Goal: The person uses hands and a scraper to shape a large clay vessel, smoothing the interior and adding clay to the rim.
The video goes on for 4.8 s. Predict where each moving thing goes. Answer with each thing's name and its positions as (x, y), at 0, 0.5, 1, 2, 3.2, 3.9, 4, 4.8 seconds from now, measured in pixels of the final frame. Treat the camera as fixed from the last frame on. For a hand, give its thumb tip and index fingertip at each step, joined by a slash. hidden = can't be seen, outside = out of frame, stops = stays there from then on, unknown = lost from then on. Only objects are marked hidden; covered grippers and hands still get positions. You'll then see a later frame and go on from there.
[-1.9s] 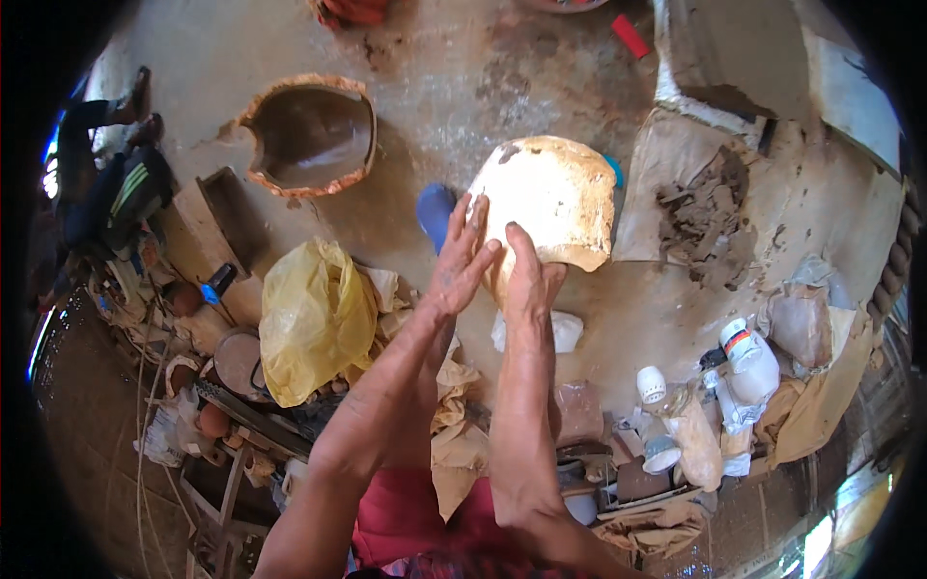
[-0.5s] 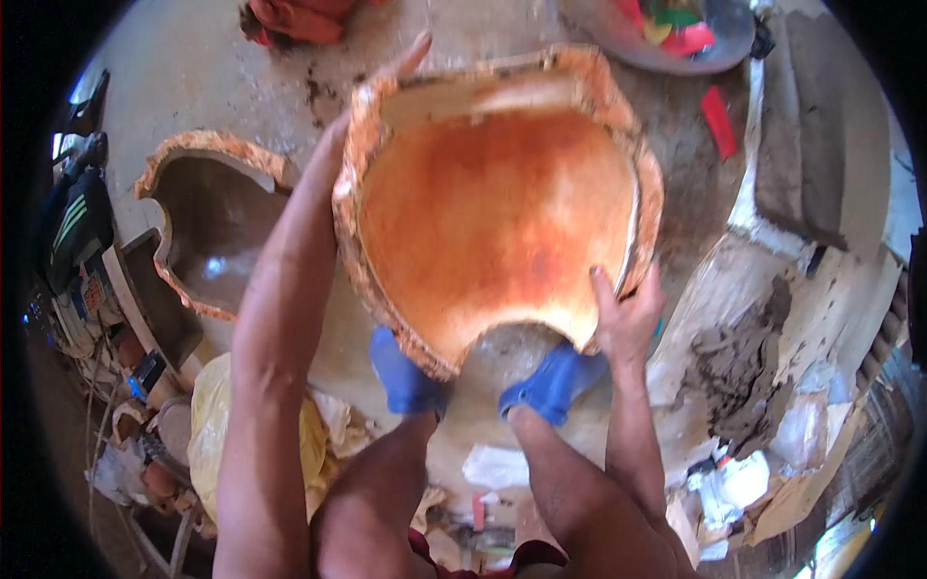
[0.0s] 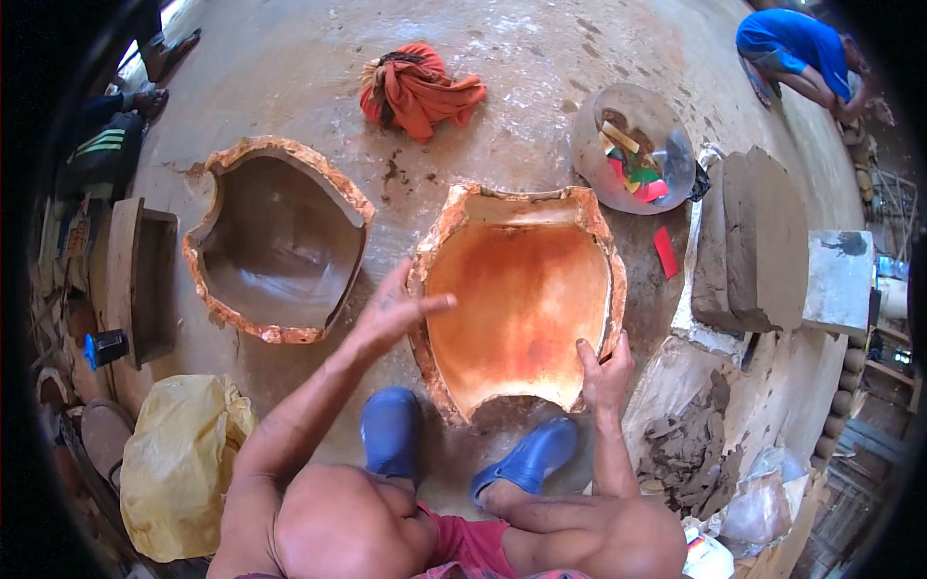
orange plaster mold half: (519, 301) (515, 283) (502, 296) (523, 277) (559, 314) (561, 321) (568, 324) (552, 318)
red cloth bundle: (416, 91) (416, 91) (414, 85) (492, 356) (565, 271) (598, 335) (598, 353) (537, 324)
left hand: (456, 302)/(430, 252) (440, 294)/(420, 246) (457, 295)/(440, 243) (433, 248)/(433, 234) (515, 326)/(483, 248) (530, 354)/(514, 286) (535, 356)/(522, 291) (489, 358)/(472, 290)
right hand: (583, 347)/(599, 333) (617, 230)/(654, 209) (386, 82)/(396, 61) (498, 362)/(509, 340) (584, 263)/(591, 246) (611, 336)/(616, 333) (618, 339)/(624, 336) (552, 292)/(562, 287)

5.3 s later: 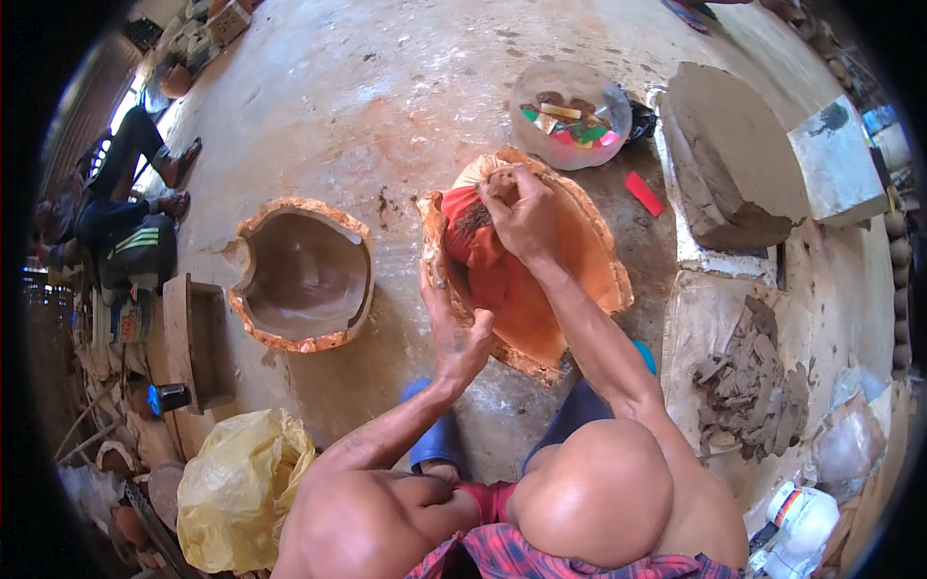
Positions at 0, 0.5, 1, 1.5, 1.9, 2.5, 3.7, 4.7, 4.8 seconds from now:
orange plaster mold half: (529, 268) (523, 270) (520, 273) (520, 275) (514, 288) (498, 278) (485, 284) stops
red cloth bundle: (481, 217) (479, 212) (458, 234) (462, 240) (448, 182) (331, 167) (353, 167) stops
red plastic scraper: (643, 193) (643, 193) (643, 193) (643, 193) (643, 193) (643, 193) (675, 541) (719, 134) (634, 110)
left hand: (481, 313)/(437, 253) (472, 323)/(431, 268) (458, 317)/(416, 259) (454, 316)/(408, 259) (456, 313)/(413, 257) (441, 312)/(405, 252) (331, 527)/(321, 500) (816, 256)/(793, 245) (816, 256)/(795, 250)
right hand: (480, 186)/(494, 181) (472, 186)/(486, 176) (452, 197)/(467, 188) (455, 224)/(468, 214) (399, 104)/(424, 96) (327, 176)/(338, 158) (686, 540)/(675, 537) (740, 115)/(736, 124) (656, 92)/(656, 99)

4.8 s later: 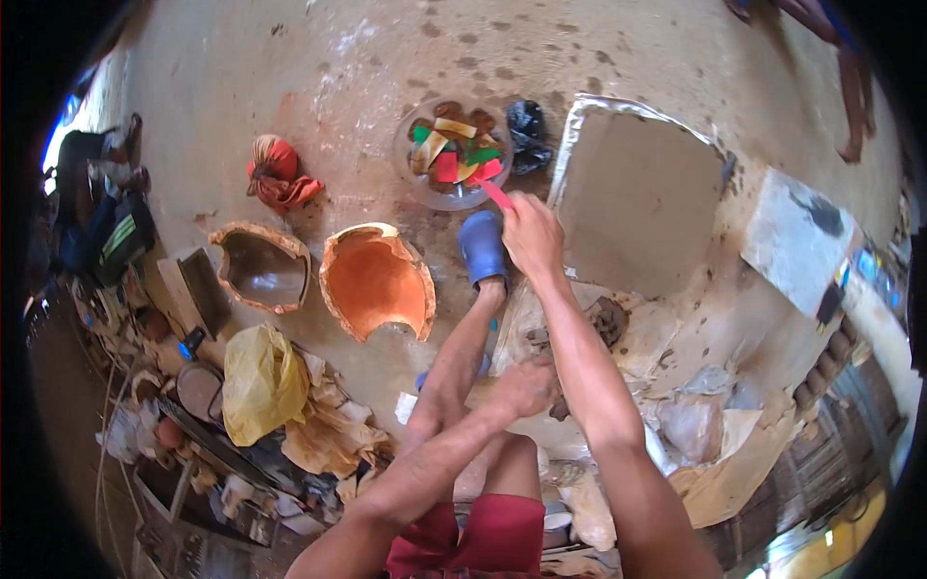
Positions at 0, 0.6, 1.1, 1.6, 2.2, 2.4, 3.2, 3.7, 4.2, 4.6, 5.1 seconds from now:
red plastic scraper: (497, 195) (459, 148) (704, 170) (627, 120) (596, 193) (588, 261) (617, 216) (614, 284) (661, 164) (632, 274) (693, 161)
left hand: (553, 387)/(556, 366) (582, 343)/(586, 325) (624, 312)/(622, 285) (660, 350)/(653, 329) (622, 313)/(615, 303) (594, 288)/(591, 286) (569, 295)/(561, 290) (595, 293)/(588, 283) (607, 299)/(599, 292) (611, 293)/(604, 287) (607, 302)/(601, 296)
right hand: (510, 206)/(513, 206) (467, 156)/(469, 154) (699, 170)/(700, 169) (634, 137)/(636, 132) (613, 208)/(602, 192) (598, 274)/(592, 257) (641, 227)/(633, 217) (628, 293)/(621, 280) (680, 181)/(672, 168) (643, 285)/(636, 271) (711, 181)/(704, 168)

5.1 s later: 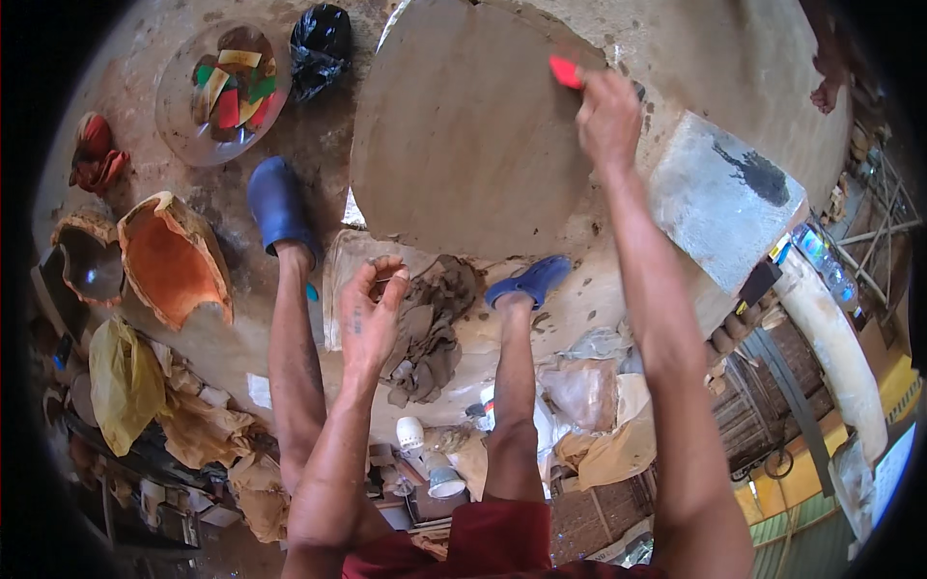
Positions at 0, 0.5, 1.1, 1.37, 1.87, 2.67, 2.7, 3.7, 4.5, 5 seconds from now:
red plastic scraper: (566, 72) (563, 177) (552, 210) (539, 244) (444, 226) (540, 159) (545, 143) (247, 146) (475, 238) (379, 55)
left hand: (402, 275)/(398, 264) (390, 272)/(386, 262) (412, 275)/(407, 267) (408, 270)/(405, 260) (375, 260)/(375, 252) (340, 239)/(341, 228) (340, 241)/(341, 230) (347, 253)/(351, 243) (348, 247)/(351, 238) (356, 257)/(359, 249)
right hand: (590, 95)/(580, 76) (577, 194)/(566, 174) (559, 222)/(550, 204) (538, 258)/(531, 241) (473, 247)/(477, 236) (573, 173)/(568, 181) (579, 153)/(574, 163) (401, 151)/(384, 127) (528, 267)/(519, 254) (464, 68)/(451, 51)

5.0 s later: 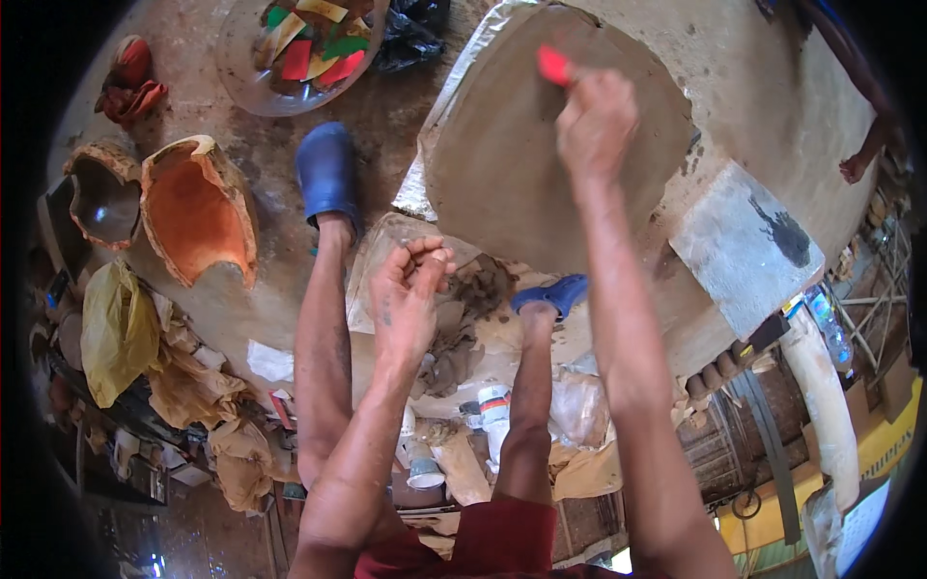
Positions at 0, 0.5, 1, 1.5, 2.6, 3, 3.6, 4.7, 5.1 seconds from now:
red plastic scraper: (555, 65) (565, 188) (529, 266) (587, 183) hidden hidden (395, 193) stops
long dark clay-cutting bow: (693, 150) (693, 150) (693, 150) (693, 150) (634, 187) (657, 274) (684, 369) (643, 171) (641, 68)
left hand: (440, 250)/(439, 241) (429, 248)/(431, 240) (459, 253)/(458, 244) (459, 262)/(456, 252) (475, 264)/(473, 256) (586, 313)/(586, 291) (716, 292)/(711, 297) (398, 80)/(478, 7) outside
right hand: (578, 90)/(570, 70) (590, 213)/(588, 198) (551, 278)/(543, 262) (604, 205)/(602, 193) (583, 225)/(593, 226) (634, 326)/(621, 326) (619, 467)/(630, 448) (760, 291)/(782, 268) (729, 171)/(739, 152)

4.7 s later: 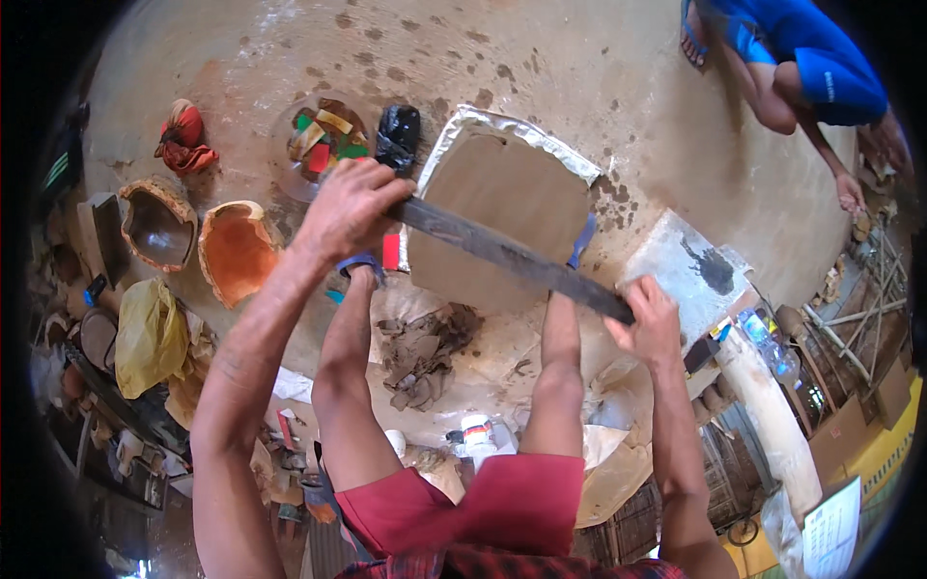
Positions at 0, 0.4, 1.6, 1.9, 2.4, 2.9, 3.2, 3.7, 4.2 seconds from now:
long dark clay-cutting bow: (500, 252) (559, 162) (554, 141) (562, 150) (558, 156) (516, 160) (515, 161) (509, 165) (500, 202)
left hand: (377, 221)/(406, 185) (420, 138)/(438, 117) (398, 113)/(412, 103) (405, 124)/(422, 112) (412, 127)/(430, 115) (418, 136)/(433, 119) (432, 131)/(446, 114) (423, 135)/(425, 118) (411, 167)/(425, 152)
right hand: (610, 314)/(625, 296) (625, 226)/(632, 210) (594, 211)/(590, 187) (601, 223)/(597, 199) (599, 234)/(596, 208) (601, 231)/(604, 213) (612, 223)/(615, 207) (604, 218)/(606, 201) (588, 249)/(591, 231)

